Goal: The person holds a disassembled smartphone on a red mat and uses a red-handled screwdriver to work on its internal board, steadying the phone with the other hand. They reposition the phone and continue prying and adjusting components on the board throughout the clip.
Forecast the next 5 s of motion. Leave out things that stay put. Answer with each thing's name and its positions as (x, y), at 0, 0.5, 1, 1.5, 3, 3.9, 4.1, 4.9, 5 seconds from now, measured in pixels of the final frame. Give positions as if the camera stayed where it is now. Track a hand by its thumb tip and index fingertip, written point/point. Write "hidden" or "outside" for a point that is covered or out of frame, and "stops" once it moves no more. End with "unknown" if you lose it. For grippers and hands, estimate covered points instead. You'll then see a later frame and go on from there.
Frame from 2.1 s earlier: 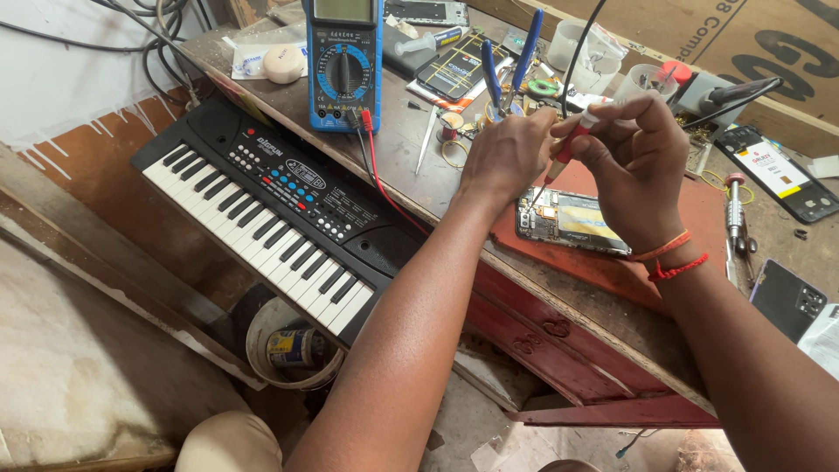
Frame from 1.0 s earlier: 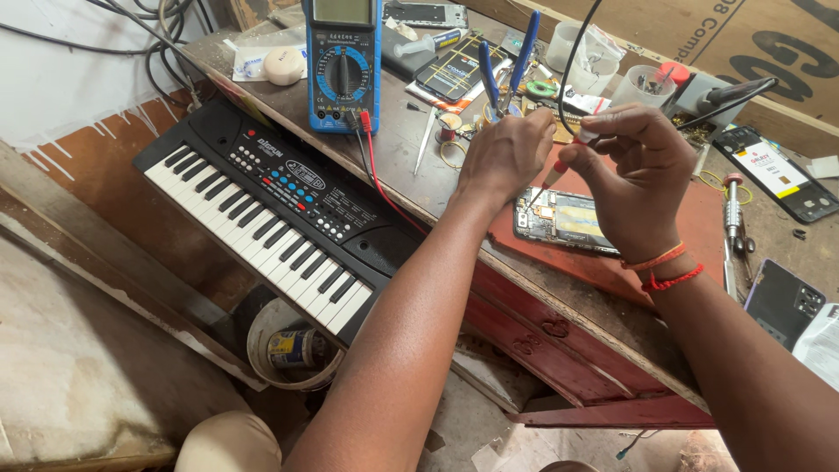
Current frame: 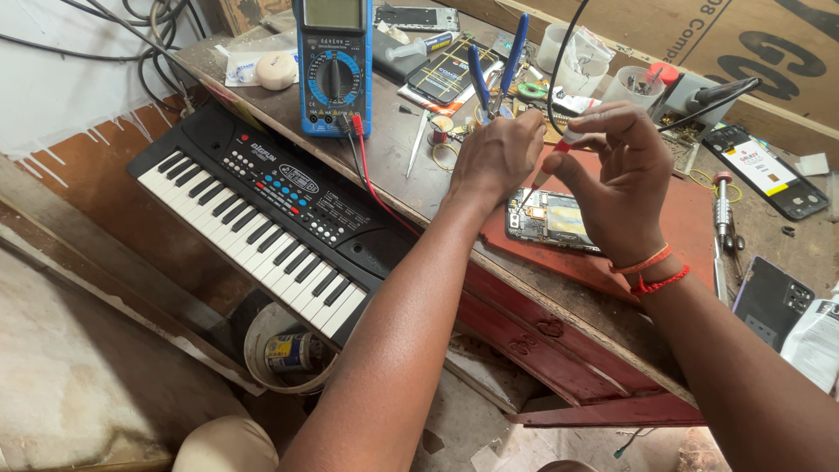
red-handled screwdriver: (551, 163) (548, 163) (550, 164) (549, 163) (547, 157) (558, 142) (564, 141) (569, 136) (571, 136)
left hand: (541, 129)/(537, 128) (542, 127)/(535, 132) (543, 127)/(536, 131) (541, 126)/(536, 132) (521, 104)/(523, 107) (505, 199)/(506, 194) stops
right hand: (549, 159)/(580, 129) (561, 149)/(580, 134) (556, 164)/(586, 137) (566, 146)/(585, 125) (535, 169)/(574, 127) (556, 149)/(593, 112) (561, 144)/(601, 113) (565, 140)/(608, 111) (567, 139)/(608, 110)

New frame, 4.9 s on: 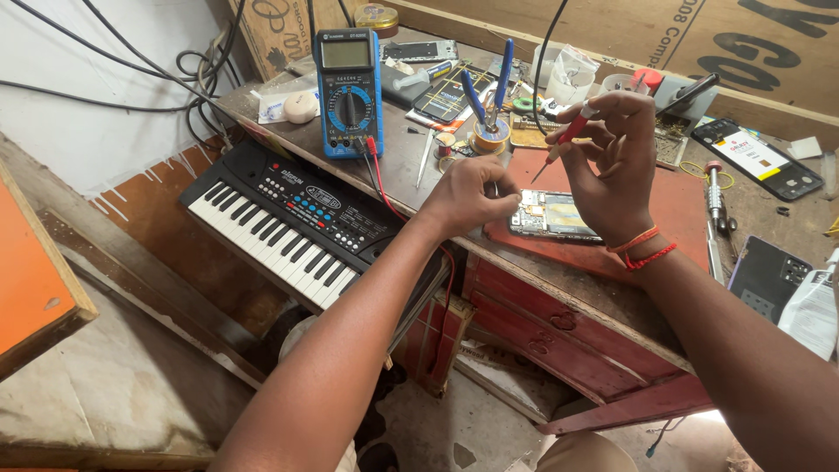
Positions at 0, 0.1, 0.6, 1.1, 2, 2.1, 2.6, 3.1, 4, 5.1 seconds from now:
red-handled screwdriver: (564, 140) (565, 140) (571, 135) (572, 134) (572, 134) (572, 135) (574, 133) (573, 137) (577, 133) (591, 127)
left hand: (515, 199)/(510, 198) (514, 202)/(511, 199) (508, 206)/(511, 204) (509, 196)/(513, 195) (523, 200)/(520, 202) (522, 199)/(520, 199) (526, 205)/(527, 198) (508, 201)/(503, 201) (521, 198)/(527, 182) (514, 165)/(502, 169)
right hand: (561, 144)/(596, 114) (563, 143)/(596, 113) (566, 141)/(602, 111) (568, 139)/(602, 109) (570, 139)/(604, 110) (571, 138)/(603, 109) (570, 138)/(606, 109) (575, 139)/(607, 110) (575, 135)/(609, 108) (590, 129)/(630, 105)

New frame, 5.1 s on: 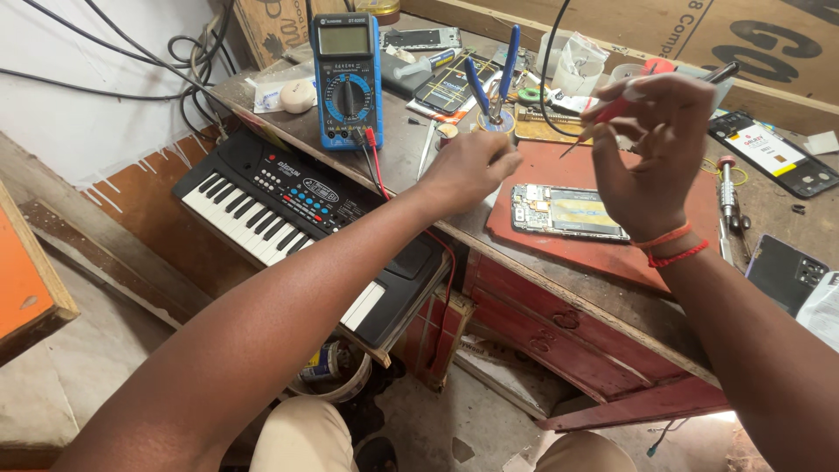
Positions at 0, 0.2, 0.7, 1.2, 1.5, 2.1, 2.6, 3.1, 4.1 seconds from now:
red-handled screwdriver: (600, 119) (600, 127) (543, 182) (521, 163) (523, 157) (575, 127) (572, 137) stops
left hand: (518, 159)/(506, 163) (560, 176)/(556, 169) (623, 163)/(629, 162) (620, 167)/(624, 162) (580, 186)/(593, 166) (522, 224)/(522, 159) (541, 238)/(517, 180) (547, 238)/(520, 178) (552, 238)/(522, 184)
right hand: (598, 121)/(642, 97) (588, 136)/(629, 118) (529, 187)/(535, 175) (519, 183)/(518, 159) (528, 168)/(523, 153) (560, 135)/(617, 105) (565, 142)/(609, 111) (565, 145)/(607, 115) (559, 134)/(597, 100)

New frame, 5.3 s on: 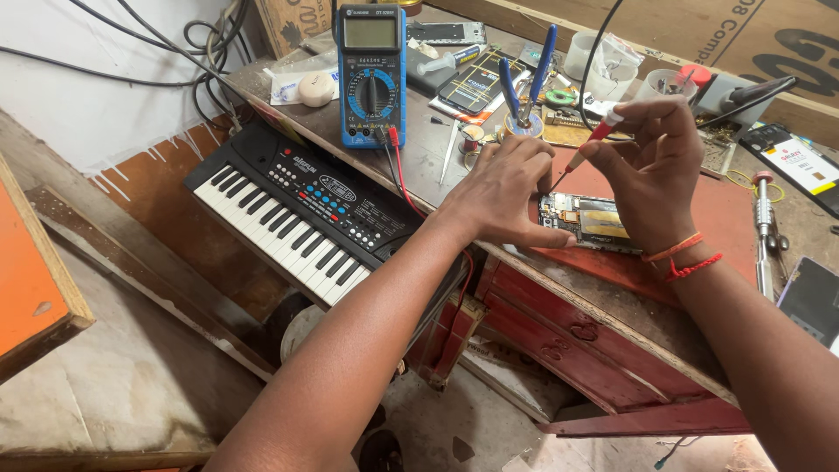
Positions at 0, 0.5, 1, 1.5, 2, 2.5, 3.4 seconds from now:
red-handled screwdriver: (587, 146) (588, 149) (588, 147) (582, 151) (574, 151) stops
left hand: (568, 244)/(536, 192) (567, 243)/(536, 191) (565, 241)/(535, 193) (565, 238)/(532, 194) (554, 226)/(526, 194) (532, 191)/(526, 185) (526, 186)/(528, 188)
right hand: (591, 144)/(624, 121) (603, 135)/(629, 120) (595, 144)/(624, 117) (593, 144)/(622, 118) (576, 146)/(608, 118) stops

